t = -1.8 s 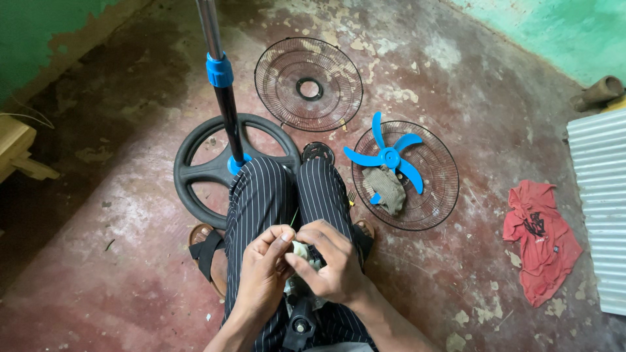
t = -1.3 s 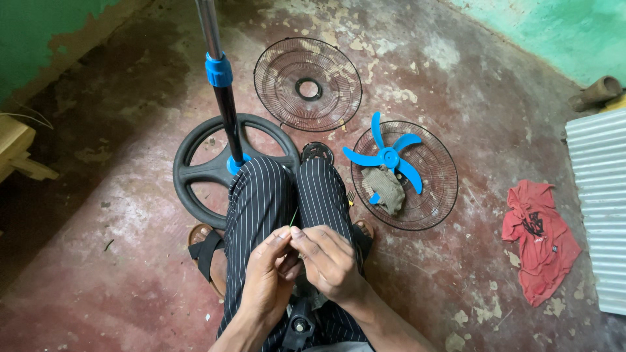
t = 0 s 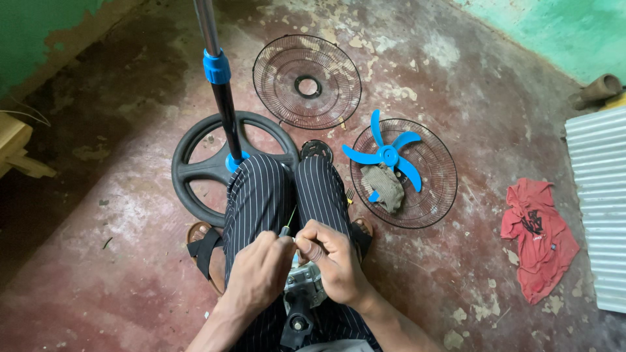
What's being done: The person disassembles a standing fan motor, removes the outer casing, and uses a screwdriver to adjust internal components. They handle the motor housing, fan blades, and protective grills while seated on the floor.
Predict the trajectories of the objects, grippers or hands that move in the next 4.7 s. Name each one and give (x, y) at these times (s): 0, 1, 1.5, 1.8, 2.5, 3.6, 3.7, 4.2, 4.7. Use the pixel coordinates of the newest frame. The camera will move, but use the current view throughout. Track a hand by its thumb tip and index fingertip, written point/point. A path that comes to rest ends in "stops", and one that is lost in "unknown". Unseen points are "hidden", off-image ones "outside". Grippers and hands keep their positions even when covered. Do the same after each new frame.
left hand: (292, 248)/(288, 241) (291, 254)/(288, 244) (290, 251)/(288, 262) (294, 255)/(292, 269) (292, 270)/(288, 252) (298, 270)/(294, 258) stops
right hand: (300, 242)/(300, 251) (303, 249)/(302, 254) (301, 262)/(302, 257) (306, 264)/(305, 258) (308, 271)/(311, 268) (310, 269)/(308, 265) stops

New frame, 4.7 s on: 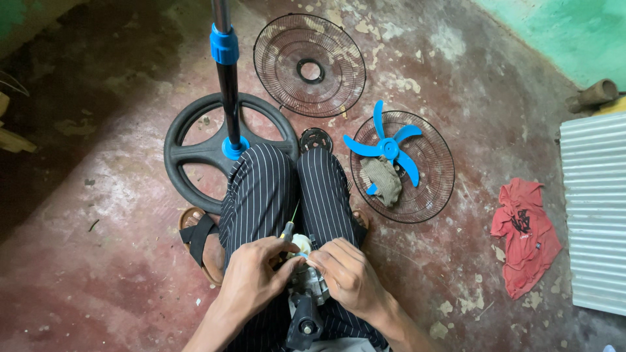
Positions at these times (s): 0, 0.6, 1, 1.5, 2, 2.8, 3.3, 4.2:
right hand: (313, 260)/(313, 259) (315, 261)/(314, 257) (314, 262)/(314, 259) (311, 263)/(312, 262) (313, 260)/(313, 259) (312, 259)/(313, 259) (332, 294)/(331, 274) (322, 321)/(336, 283)

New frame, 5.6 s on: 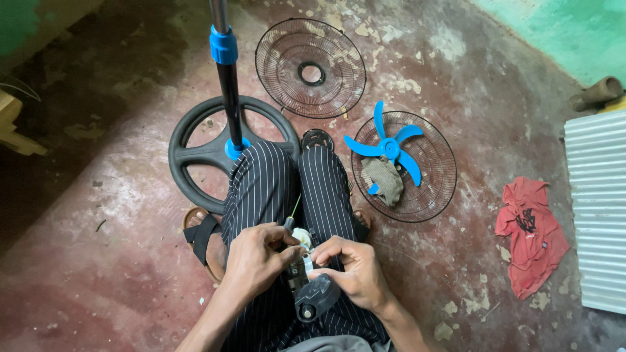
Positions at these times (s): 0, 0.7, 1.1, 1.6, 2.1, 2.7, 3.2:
left hand: (300, 249)/(291, 246) (300, 252)/(291, 245) (301, 253)/(293, 246) (300, 255)/(306, 242) (300, 255)/(304, 244) (296, 257)/(302, 245) (300, 254)/(302, 239)
right hand: (314, 275)/(318, 264) (315, 271)/(313, 258) (320, 255)/(321, 253) (315, 254)/(316, 252) (315, 251)/(317, 246) stops

